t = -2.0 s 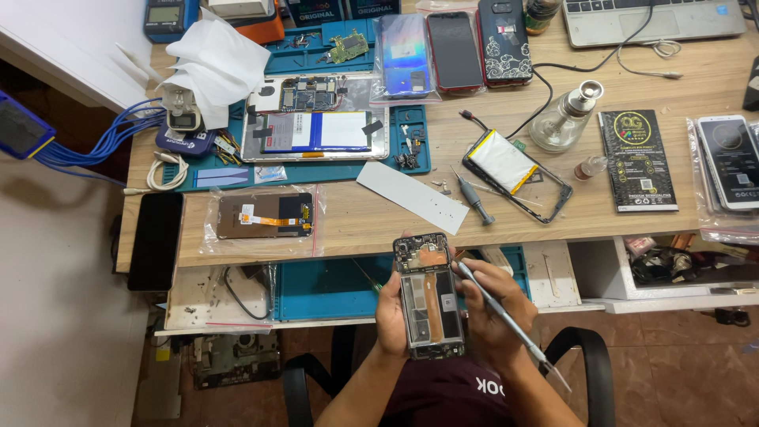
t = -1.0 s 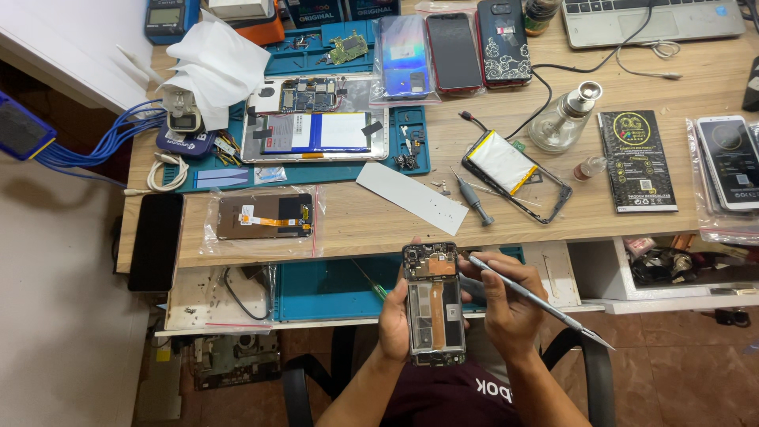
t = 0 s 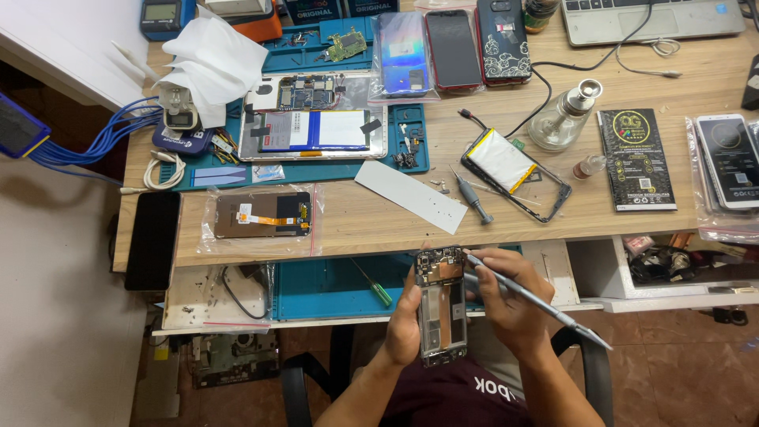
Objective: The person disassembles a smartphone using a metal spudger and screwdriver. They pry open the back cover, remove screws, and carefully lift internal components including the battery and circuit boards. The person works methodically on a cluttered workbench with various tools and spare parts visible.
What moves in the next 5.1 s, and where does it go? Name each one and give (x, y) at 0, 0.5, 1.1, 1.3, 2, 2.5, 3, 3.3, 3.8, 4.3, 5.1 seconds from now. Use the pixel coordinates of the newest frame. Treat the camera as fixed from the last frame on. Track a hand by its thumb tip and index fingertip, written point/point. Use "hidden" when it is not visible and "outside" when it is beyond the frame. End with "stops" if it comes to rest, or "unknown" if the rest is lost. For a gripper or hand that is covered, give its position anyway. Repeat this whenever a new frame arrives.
metal spudger: (535, 300) (537, 285) (537, 252) (537, 251) (536, 249) (535, 251) (534, 253) (534, 252) (537, 255) (515, 272) (508, 240)
left hand: (420, 295)/(429, 252) (422, 299)/(430, 256) (415, 291)/(430, 252) (418, 290)/(432, 251) (421, 286)/(434, 247) (418, 282)/(433, 248) (417, 282)/(438, 251) (419, 283)/(439, 250) (416, 280)/(436, 244) (422, 291)/(426, 245) (426, 289)/(433, 247)
right hand: (481, 278)/(489, 270) (485, 274)/(487, 267) (501, 257)/(498, 256) (504, 254)/(502, 257) (507, 252)/(506, 259) (504, 252)/(502, 256) (505, 252)/(501, 252) (507, 250)/(502, 252) (509, 251)/(504, 250) (490, 280)/(475, 264) (468, 270)/(469, 256)

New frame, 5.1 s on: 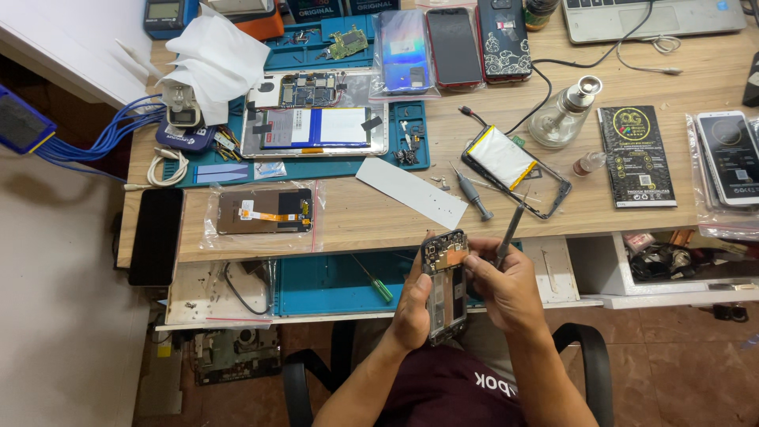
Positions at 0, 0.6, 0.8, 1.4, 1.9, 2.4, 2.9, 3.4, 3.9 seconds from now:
metal spudger: (509, 235) (511, 234) (511, 234) (508, 234) (510, 234) (509, 235) (510, 236) (517, 239) (497, 253)
left hand: (428, 282)/(434, 241) (423, 277)/(435, 236) (423, 274)/(435, 235) (430, 280)/(438, 238) (429, 281)/(439, 239) (435, 281)/(444, 239) (431, 280)/(442, 241) (427, 280)/(449, 241) (430, 279)/(451, 245)

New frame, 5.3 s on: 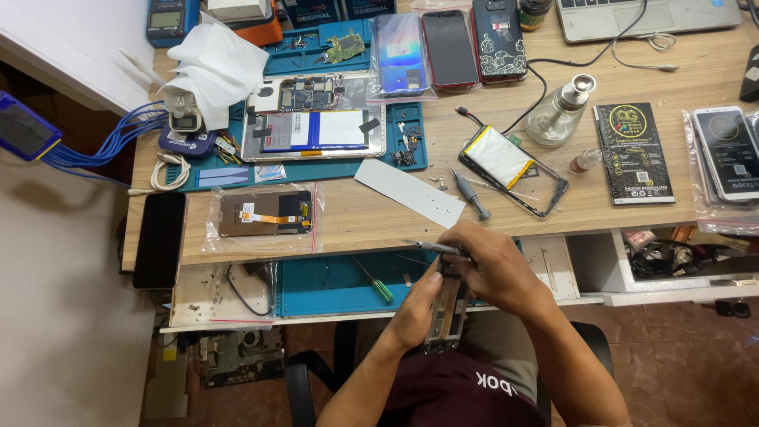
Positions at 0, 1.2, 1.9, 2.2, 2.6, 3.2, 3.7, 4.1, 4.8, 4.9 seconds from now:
opened smartphone chassis: (447, 302) (440, 291) (440, 291) (439, 292) (438, 293) (418, 290) (409, 279) (423, 294) (446, 312) (449, 310)
metal spudger: (448, 249) (481, 253) (483, 256) (482, 266) (483, 271) (544, 220) (525, 157) (544, 213) (566, 274) (532, 297)
phone motherboard with copper foil: hidden (449, 253) (446, 255) (446, 257) (445, 259) (493, 210) (498, 157) stops
left hand: (445, 286)/(461, 253) (421, 270)/(448, 247) (421, 269)/(447, 246) (427, 254)/(447, 241) (421, 255)/(450, 239) (372, 248)/(429, 251) (368, 242)/(418, 238) (383, 250)/(418, 229) (412, 262)/(456, 247) (414, 262)/(457, 249)
right hand: (453, 261)/(440, 252) (459, 276)/(466, 233) (456, 276)/(468, 238) (455, 275)/(464, 239) (452, 279)/(462, 244) (496, 235)/(528, 195) (498, 182)/(528, 141) (512, 224)/(500, 217) (547, 270)/(507, 264) (502, 292)/(489, 276)

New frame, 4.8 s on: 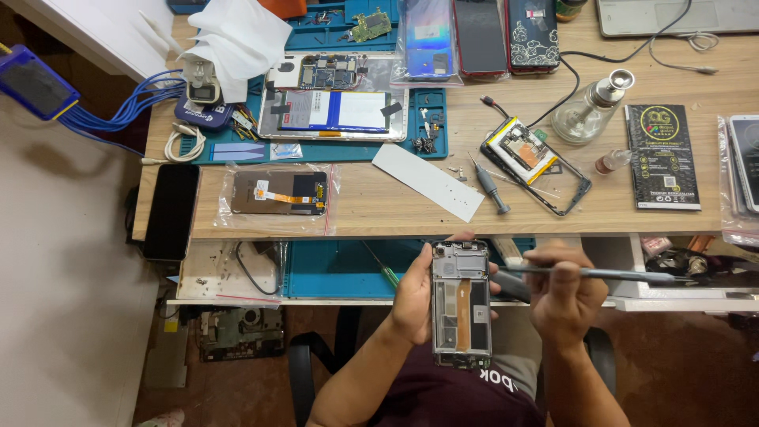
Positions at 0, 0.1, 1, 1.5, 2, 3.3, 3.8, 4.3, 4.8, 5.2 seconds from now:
opened smartphone chassis: (461, 304) (464, 302) (471, 305) (465, 308) (467, 313) (469, 314) (466, 314) (469, 318) stops
metal spudger: (593, 274) (556, 295) (504, 325) (536, 326) (551, 319) (566, 289) (574, 290) (496, 296) (492, 292) (487, 286)
left hand: (430, 251)/(475, 239) (432, 251)/(476, 242) (455, 275)/(464, 277) (464, 285)/(476, 283) (469, 288)/(477, 291) (472, 288)/(477, 300) (466, 287)/(477, 297) (467, 302)/(491, 274) (468, 297)/(489, 261) (469, 295)/(490, 260)
right hand: (574, 268)/(530, 260) (524, 288)/(511, 271) (476, 303)/(480, 299) (496, 309)/(505, 304) (506, 313)/(508, 300) (517, 296)/(511, 287) (531, 286)/(527, 272) (474, 283)/(462, 274) (470, 272)/(464, 265) (469, 275)/(462, 272)

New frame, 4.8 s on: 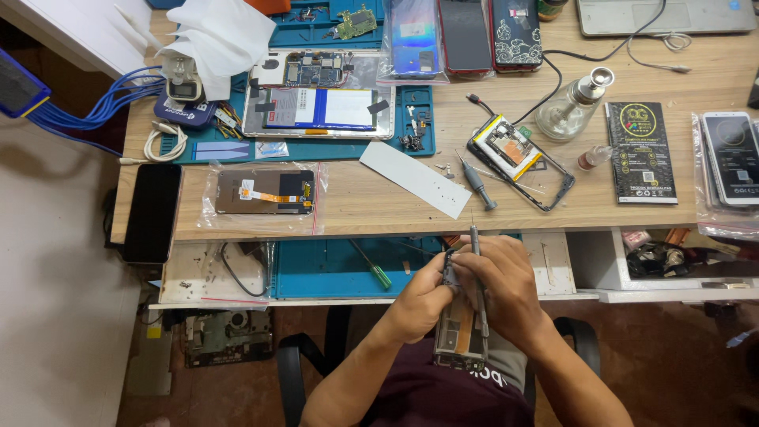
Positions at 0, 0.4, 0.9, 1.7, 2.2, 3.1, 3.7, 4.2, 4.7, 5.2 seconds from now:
opened smartphone chassis: (461, 311) (461, 310) (462, 310) (463, 307) (454, 305) (450, 304) (428, 303) (411, 295) (416, 286) (413, 274)
metal spudger: (480, 288) (476, 282) (480, 281) (539, 260) (565, 183) (529, 180) (491, 168) (385, 191) (386, 190) (392, 191)
left hand: (457, 294)/(477, 258) (458, 292)/(478, 256) (461, 290)/(481, 257) (458, 295)/(474, 263) (450, 288)/(462, 266) (444, 287)/(457, 264) (415, 291)/(429, 259) (394, 283)/(400, 237) (398, 274)/(403, 233) (394, 263)/(397, 228)
right hand: (459, 269)/(452, 263) (457, 272)/(451, 270) (460, 271)/(459, 269) (499, 249)/(516, 244) (535, 167)/(552, 149) (518, 174)/(531, 157) (473, 209)/(499, 214) (398, 207)/(421, 208) (412, 209)/(424, 194) (422, 209)/(431, 192)

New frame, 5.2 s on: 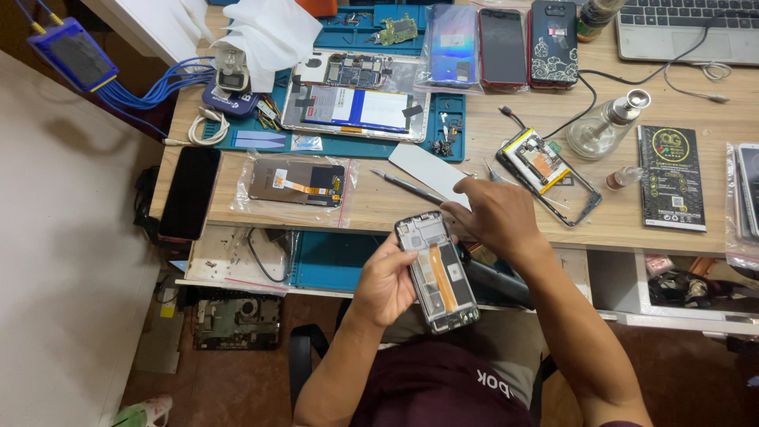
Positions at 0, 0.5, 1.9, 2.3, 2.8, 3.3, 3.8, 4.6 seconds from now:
opened smartphone chassis: (436, 272) (417, 234) (437, 287) (442, 292) (454, 294) (456, 292) (455, 291) (452, 279)
left hand: (419, 259)/(425, 226) (397, 226)/(391, 196) (429, 271)/(465, 261) (436, 273)/(459, 254) (448, 280)/(466, 252) (455, 283)/(470, 255) (452, 272)/(475, 249) (444, 259)/(469, 241)
right hand: (451, 210)/(460, 194) (473, 222)/(472, 218) (478, 263)/(481, 247) (474, 254)/(476, 251) (471, 252)/(472, 245) (472, 252)/(474, 244) (482, 248)/(477, 240) (521, 210)/(519, 207)

